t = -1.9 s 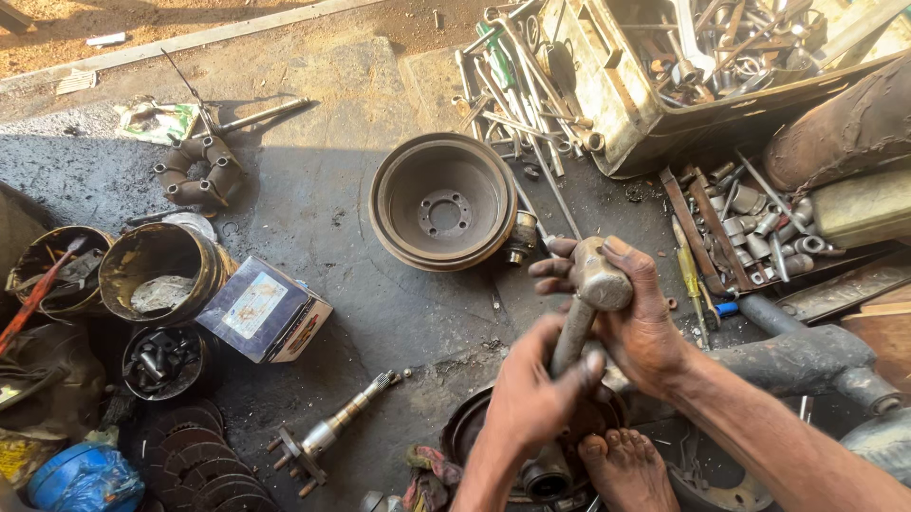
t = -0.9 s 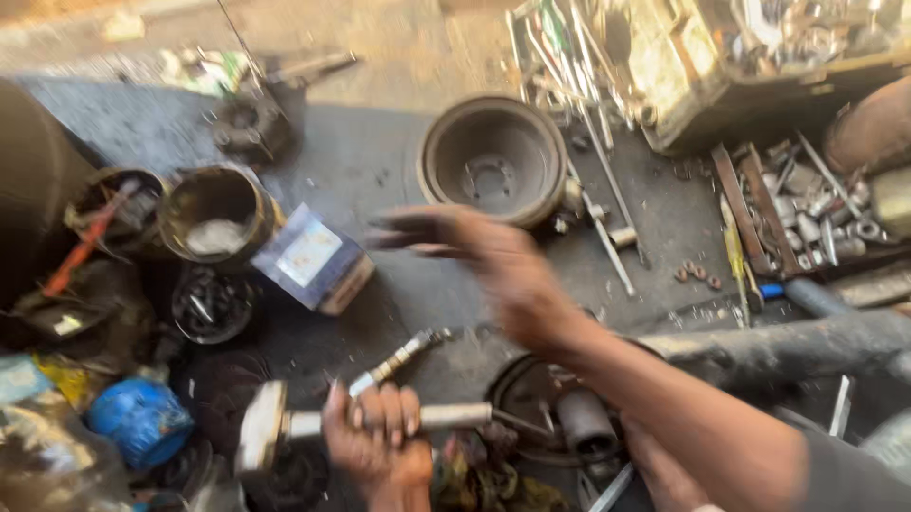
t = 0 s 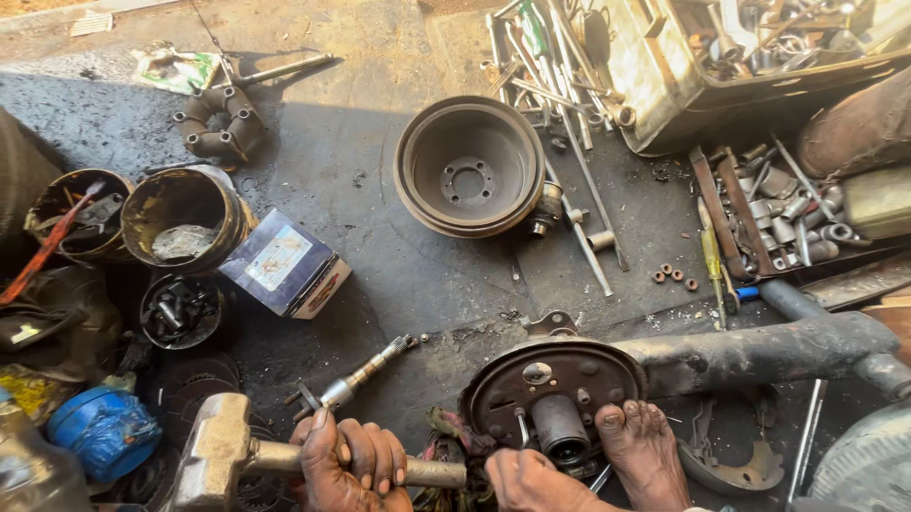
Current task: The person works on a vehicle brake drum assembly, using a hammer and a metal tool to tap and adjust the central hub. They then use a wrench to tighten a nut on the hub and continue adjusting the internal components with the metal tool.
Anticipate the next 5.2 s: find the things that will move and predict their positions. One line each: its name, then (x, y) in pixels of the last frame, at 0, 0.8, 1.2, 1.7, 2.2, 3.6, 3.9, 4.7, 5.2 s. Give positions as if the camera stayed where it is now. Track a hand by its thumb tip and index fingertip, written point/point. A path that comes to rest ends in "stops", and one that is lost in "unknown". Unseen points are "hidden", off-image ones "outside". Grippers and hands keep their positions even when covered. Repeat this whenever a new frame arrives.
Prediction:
steel-handled hammer: (278, 457) (329, 425) (311, 431) (343, 419) (408, 400) (421, 400) stops
L-shaped hex key: (522, 430) (527, 424) (528, 367) (529, 287) (527, 262) (627, 396) (623, 398) (623, 387) (618, 376)
left hand: (315, 417)/(333, 447) (370, 393)/(380, 426) (355, 402)/(364, 426) (388, 404)/(390, 428) (434, 385)/(445, 405) (448, 388)/(459, 399) (447, 386)/(459, 399) stops
right hand: (499, 437)/(493, 409) (538, 450)/(537, 432) (559, 412)/(559, 398) (517, 297)/(527, 292) (509, 267)/(516, 259) (647, 392)/(636, 399) (651, 391)/(640, 394) (645, 385)/(639, 390) (635, 368)/(631, 367)

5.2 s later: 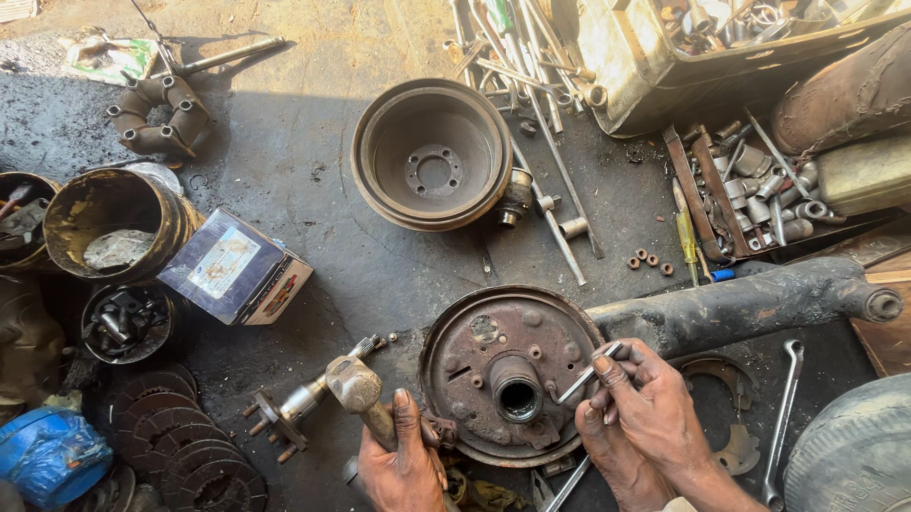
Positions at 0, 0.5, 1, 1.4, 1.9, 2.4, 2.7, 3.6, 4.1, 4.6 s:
steel-handled hammer: (374, 414) (374, 412) (380, 408) (480, 388) (813, 405) (752, 297) (670, 304) (683, 285) (670, 280) (680, 280)
L-shaped hex key: (582, 380) (587, 378) (585, 381) (592, 380) (592, 380) (588, 382) (566, 399) hidden hidden hidden
left hand: (402, 396)/(416, 417) (403, 394)/(418, 415) (415, 390)/(430, 412) (522, 399)/(501, 374) (716, 465)/(680, 400) (586, 399)/(523, 305) (591, 407)/(532, 314) (684, 318)/(656, 313) (682, 320)/(656, 313) (671, 322)/(646, 320)
right hand: (601, 367)/(597, 365) (607, 365)/(602, 375) (605, 373)/(601, 369) (660, 362)/(664, 340) outside/(852, 327) (865, 222)/(799, 234) (764, 219)/(723, 222) (821, 248)/(722, 223) (802, 211)/(747, 218) outside

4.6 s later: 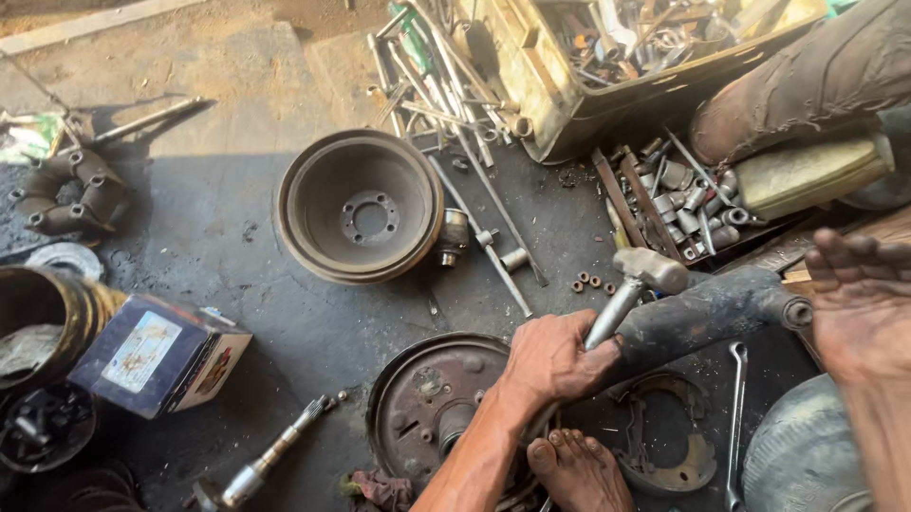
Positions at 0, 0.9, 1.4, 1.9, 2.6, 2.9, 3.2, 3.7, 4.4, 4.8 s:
steel-handled hammer: (619, 306) (412, 357) (408, 353) (253, 386) (255, 478) (317, 483) (390, 505) outside (717, 493) (714, 511)
L-shaped hex key: hidden hidden hidden (518, 435) (511, 376) (495, 504) outside (482, 511) (433, 480) (479, 455)
left hand: (615, 350)/(594, 348) (412, 328)/(426, 342) (401, 324)/(419, 341) (258, 374)/(291, 375) (275, 456)/(299, 463) (342, 497)/(324, 475) outside outside outside (460, 510)/(464, 495)
right hand: (871, 245)/(834, 251) (537, 313)/(540, 288) (519, 456)/(508, 419) (507, 451)/(500, 428) (492, 398)/(494, 388) outside/(498, 511) outside outside (787, 414)/(737, 469) (782, 441)/(715, 503)

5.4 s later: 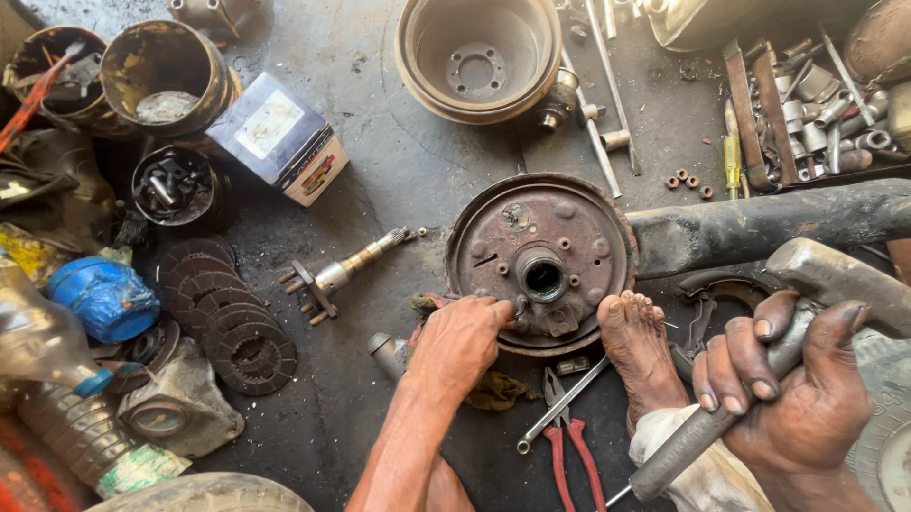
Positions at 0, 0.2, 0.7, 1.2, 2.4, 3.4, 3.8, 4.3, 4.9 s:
steel-handled hammer: (776, 363) (775, 363) (779, 364) (729, 352) (574, 390) (577, 397) (575, 372) (569, 386) (527, 426)
L-shaped hex key: (515, 310) (515, 310) (514, 308) (520, 318) (502, 320) (503, 317) (493, 331) (503, 319) (489, 331)
left hand: (487, 323)/(497, 321) (485, 323)/(497, 321) (488, 321)/(498, 318) (497, 333)/(508, 312) (464, 340)/(482, 324) (480, 334)/(482, 334) (476, 341)/(482, 335) (485, 335)/(485, 327) (397, 390)/(413, 386)
right hand: (864, 307)/(771, 344) (865, 310)/(771, 339) (868, 313)/(776, 338) (753, 316)/(701, 332) (544, 375)/(559, 348) (548, 398)/(569, 364) (547, 378)/(568, 350) (552, 406)/(564, 376) (486, 463)/(481, 454)

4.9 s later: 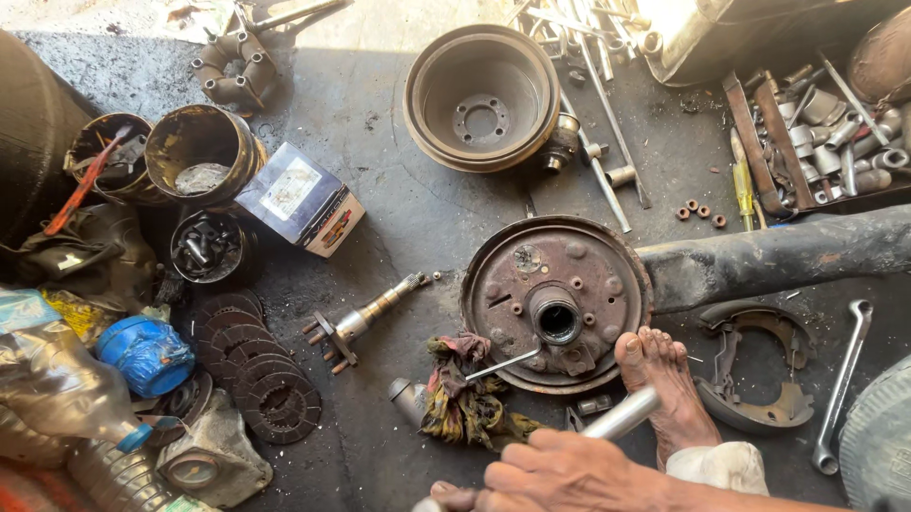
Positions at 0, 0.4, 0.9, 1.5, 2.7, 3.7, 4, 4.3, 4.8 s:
steel-handled hammer: (548, 462) (387, 456) (380, 444) (358, 439) (432, 385) (512, 464) (544, 471) (532, 443) (520, 465)
L-shaped hex key: (501, 366) (508, 361) (499, 360) (486, 317) (533, 326) (524, 340) stops
brake backing plate with hub and axle arm: (638, 287) (638, 287) (634, 284) (641, 261) (636, 273) (631, 278) (627, 271) stops
left hand: (417, 428)/(434, 424) (331, 444)/(347, 447) (322, 441)/(337, 448) (292, 438)/(307, 447) (353, 397)/(371, 408) (429, 439)/(438, 447) (491, 432)/(480, 439) (556, 460)/(508, 414) (525, 452)/(496, 432)
right hand: (504, 502)/(499, 492) (558, 340)/(575, 254) (570, 255)/(561, 230) (575, 196)/(568, 179) (579, 212)/(589, 221) (582, 216)/(595, 219) (589, 208)/(602, 212) (585, 211)/(598, 214) (583, 209)/(598, 220)

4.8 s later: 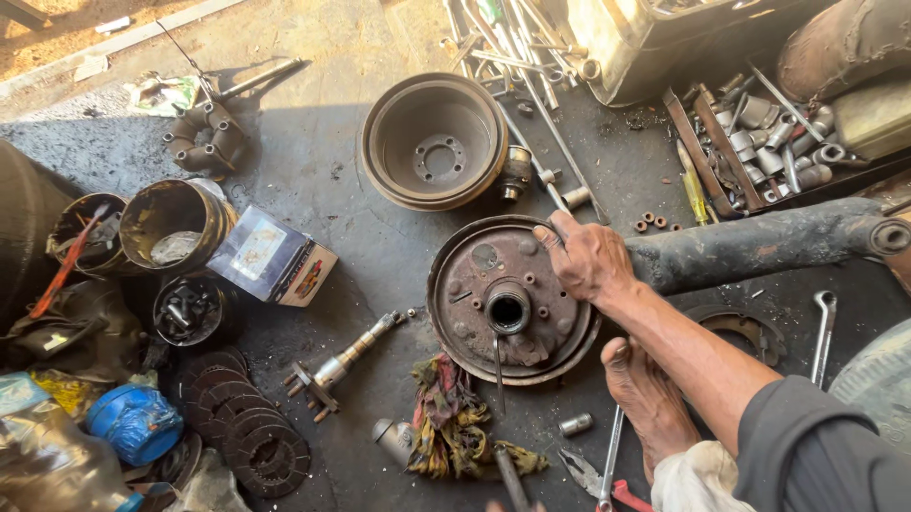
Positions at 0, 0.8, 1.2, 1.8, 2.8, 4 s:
L-shaped hex key: (498, 373) (511, 350) (506, 365) (448, 360) (507, 364) (509, 381)
left hand: (522, 473)/(492, 455) (531, 358)/(534, 373) (523, 356)/(510, 364) (474, 367)/(469, 359) (493, 363)/(497, 343) (517, 394)/(493, 382)
right hand: (539, 229)/(557, 238) (541, 229)/(558, 230) (540, 230)/(558, 237) (538, 232)/(559, 239) (541, 233)/(553, 224) (533, 395)/(536, 378)

